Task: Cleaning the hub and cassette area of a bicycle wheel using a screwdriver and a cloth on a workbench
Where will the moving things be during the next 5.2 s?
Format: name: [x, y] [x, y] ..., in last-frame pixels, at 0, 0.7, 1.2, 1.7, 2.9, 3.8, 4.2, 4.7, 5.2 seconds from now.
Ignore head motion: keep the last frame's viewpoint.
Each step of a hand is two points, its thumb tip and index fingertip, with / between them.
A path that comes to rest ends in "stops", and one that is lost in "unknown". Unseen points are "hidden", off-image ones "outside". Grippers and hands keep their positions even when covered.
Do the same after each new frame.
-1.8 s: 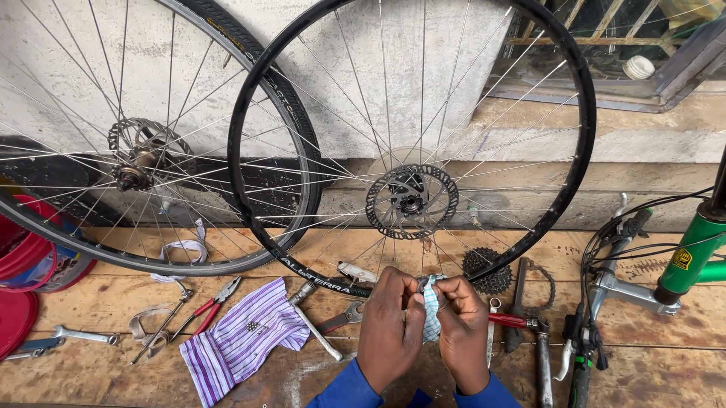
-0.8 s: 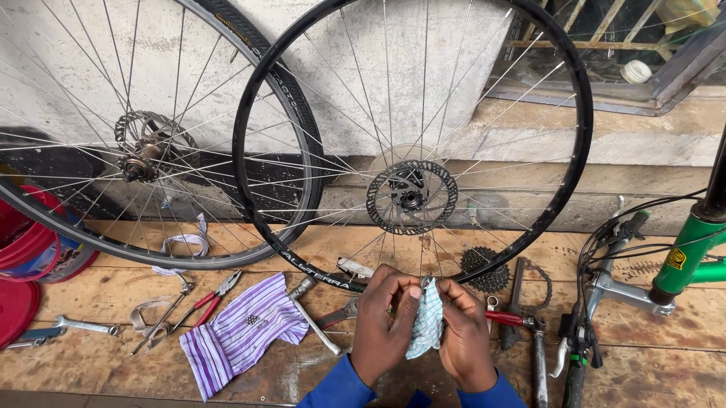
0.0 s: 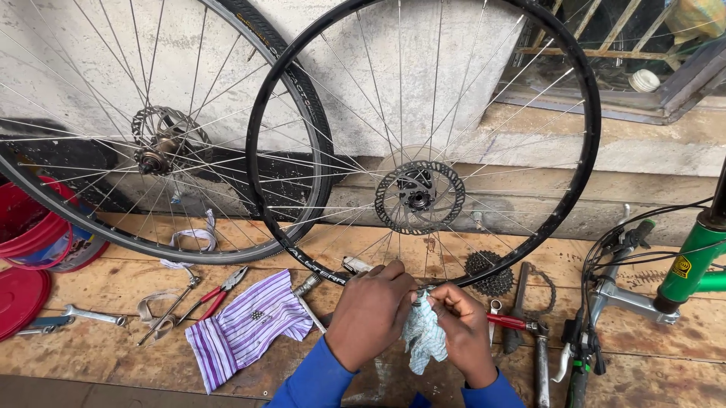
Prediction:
blue-and-white checked cloth: [423, 333] [432, 337] [444, 310] [448, 306] [448, 265] [417, 276] [442, 279] [432, 225] [430, 210]
left hand: [413, 293]/[412, 296] [421, 316]/[420, 314] [371, 331]/[366, 336] [411, 301]/[413, 302] [411, 236]/[393, 218] [405, 258]/[403, 258] [420, 284]/[431, 284] [386, 230]/[385, 185] [387, 224]/[395, 162]
right hand: [432, 297]/[434, 313] [436, 298]/[436, 314] [472, 291]/[467, 281] [470, 294]/[466, 260] [466, 264]/[473, 275] [430, 283]/[437, 288] [454, 296]/[467, 286] [432, 240]/[429, 233] [426, 216]/[423, 212]

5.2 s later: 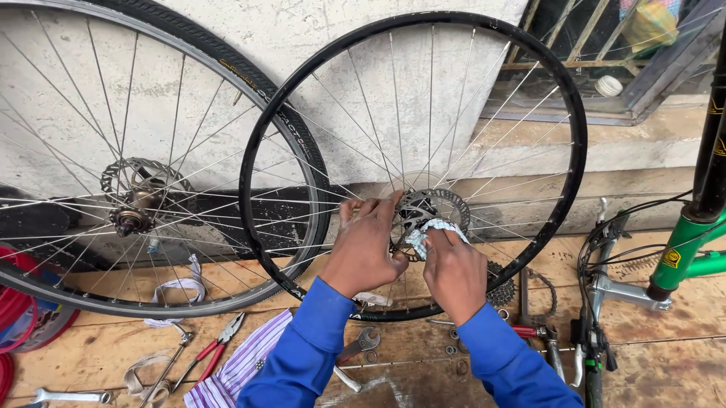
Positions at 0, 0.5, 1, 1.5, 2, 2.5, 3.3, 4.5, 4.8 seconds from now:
blue-and-white checked cloth: [434, 236] [418, 250] [450, 265] [469, 278] [452, 297] [458, 297] [453, 317] [376, 278] [382, 282]
black tireless bicycle wheel with disc rotor: [420, 212] [416, 217] [435, 232] [429, 232] [422, 224] stops
left hand: [397, 259]/[396, 193] [399, 260]/[397, 193] [438, 305]/[428, 225] [435, 279]/[418, 213] [412, 245]/[402, 194] [404, 311]/[408, 317] [385, 308]/[384, 325] [342, 338]/[356, 318] [344, 353]/[357, 331]
right hand: [432, 242]/[428, 238] [427, 239]/[426, 239] [458, 263]/[459, 282] [482, 257]/[468, 253] [486, 293]/[492, 278] [504, 308]/[491, 289] [495, 353]/[474, 337] [427, 332]/[433, 331] [424, 319]/[446, 344]

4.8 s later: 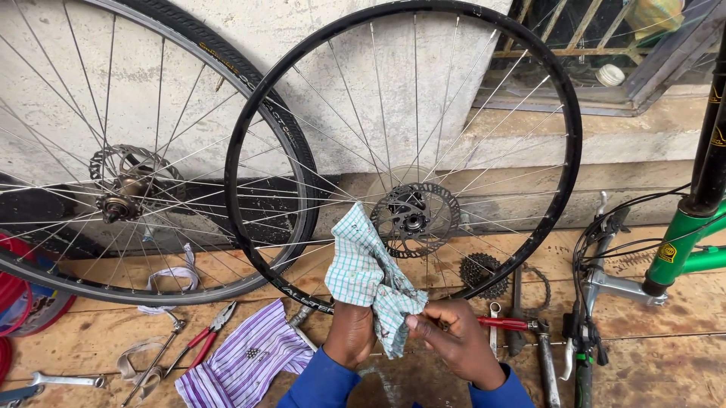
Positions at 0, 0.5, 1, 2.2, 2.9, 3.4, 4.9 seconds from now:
blue-and-white checked cloth: [372, 278] [398, 304] [422, 319] [481, 266] [398, 301] [415, 288] [441, 300]
black tireless bicycle wheel with disc rotor: [413, 215] [413, 215] [413, 215] [414, 218] [410, 227] [429, 215] [429, 213]
left hand: [334, 348]/[348, 325] [394, 384]/[405, 341] [419, 338]/[428, 336] [411, 183]/[384, 201] [391, 192]/[391, 215] [375, 220]/[401, 226] [372, 249]/[373, 239]
right hand: [410, 316]/[432, 342] [440, 302]/[437, 270] [460, 314]/[453, 300] [415, 276]/[416, 241] [424, 271]/[438, 245] [453, 270]/[450, 245] [481, 287]/[487, 278]

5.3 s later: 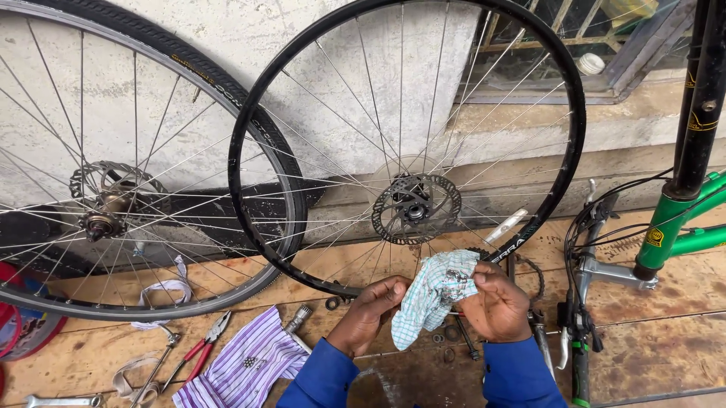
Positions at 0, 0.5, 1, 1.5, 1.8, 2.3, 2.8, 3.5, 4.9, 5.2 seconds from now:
blue-and-white checked cloth: [433, 294] [426, 298] [426, 304] [419, 311] [412, 314] [416, 340] [408, 312] [405, 328] [409, 262] [398, 263]
left hand: [403, 287]/[418, 286] [394, 289]/[401, 292] [395, 293]/[396, 292] [396, 302]/[400, 299] [392, 306]/[391, 299] [400, 298]/[420, 280] [396, 272]/[395, 275] [399, 275]/[400, 271] [376, 244]/[374, 210] [376, 243]/[375, 209]
right hand: [484, 281]/[485, 280] [459, 283]/[453, 266] [464, 290]/[438, 258] [440, 283]/[430, 274] [426, 291]/[427, 288] [433, 300]/[426, 301] [423, 294]/[421, 302] [418, 302]/[414, 294] [418, 227]/[412, 211] [431, 233]/[424, 216]

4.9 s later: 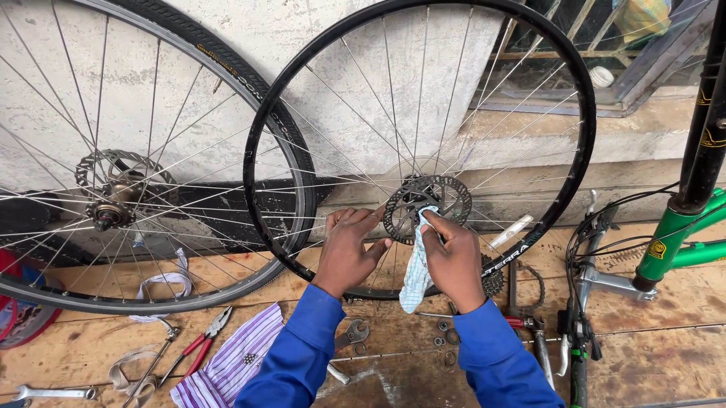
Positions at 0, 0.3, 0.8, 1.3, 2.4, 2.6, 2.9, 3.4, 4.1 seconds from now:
blue-and-white checked cloth: [419, 263] [406, 263] [428, 259] [409, 272] [420, 267] [418, 268] [410, 278] [418, 264] [441, 290]
black tireless bicycle wheel with disc rotor: [424, 205] [424, 204] [423, 205] [423, 202] [426, 205] [427, 205] [432, 212] [450, 218] [427, 228]
left hand: [386, 244]/[385, 210] [386, 242]/[387, 209] [383, 246]/[384, 208] [380, 239]/[385, 220] [411, 145]/[400, 126] [434, 157]/[408, 140] [433, 144]/[416, 155] [424, 134]/[425, 173] [351, 189]/[375, 216]
right hand: [430, 228]/[423, 212] [441, 235]/[432, 217] [436, 231]/[427, 217] [442, 225]/[429, 214] [431, 222]/[427, 219] [426, 223]/[426, 219] [429, 233]/[428, 233] [448, 232]/[446, 230] [474, 257]/[476, 275]

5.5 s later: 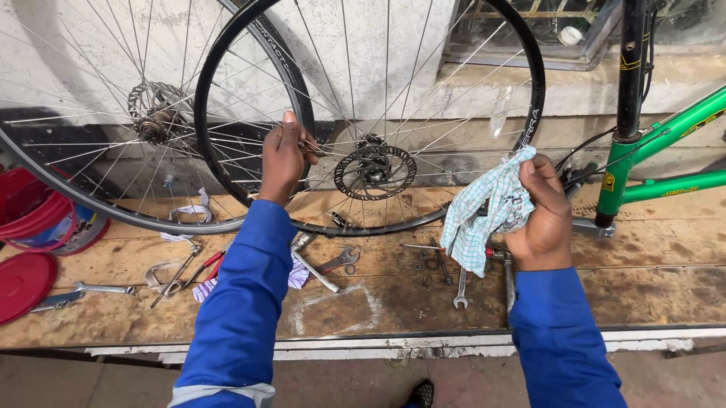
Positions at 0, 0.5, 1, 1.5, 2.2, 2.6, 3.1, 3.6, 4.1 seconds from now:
blue-and-white checked cloth: [488, 209] [540, 142] [534, 176] [570, 367] outside [471, 338] [439, 257] [408, 223] [389, 214]
black tireless bicycle wheel with disc rotor: [373, 164] [382, 169] [370, 190] [375, 242] [399, 251] [348, 215] [371, 165] [360, 144] [338, 120]
left hand: [287, 112]/[309, 138] [311, 131]/[319, 150] [245, 111]/[268, 121] [251, 80]/[236, 149] [463, 98]/[432, 83] [377, 70]/[368, 52] [339, 37]/[369, 15] [304, 6]/outside outside
right hand: [535, 165]/[533, 168] [582, 89]/[584, 93] [546, 123]/[549, 121] [588, 315]/[591, 325] outside [508, 310]/[503, 312] [463, 226]/[460, 221] [430, 196]/[427, 193] [412, 188]/[409, 189]

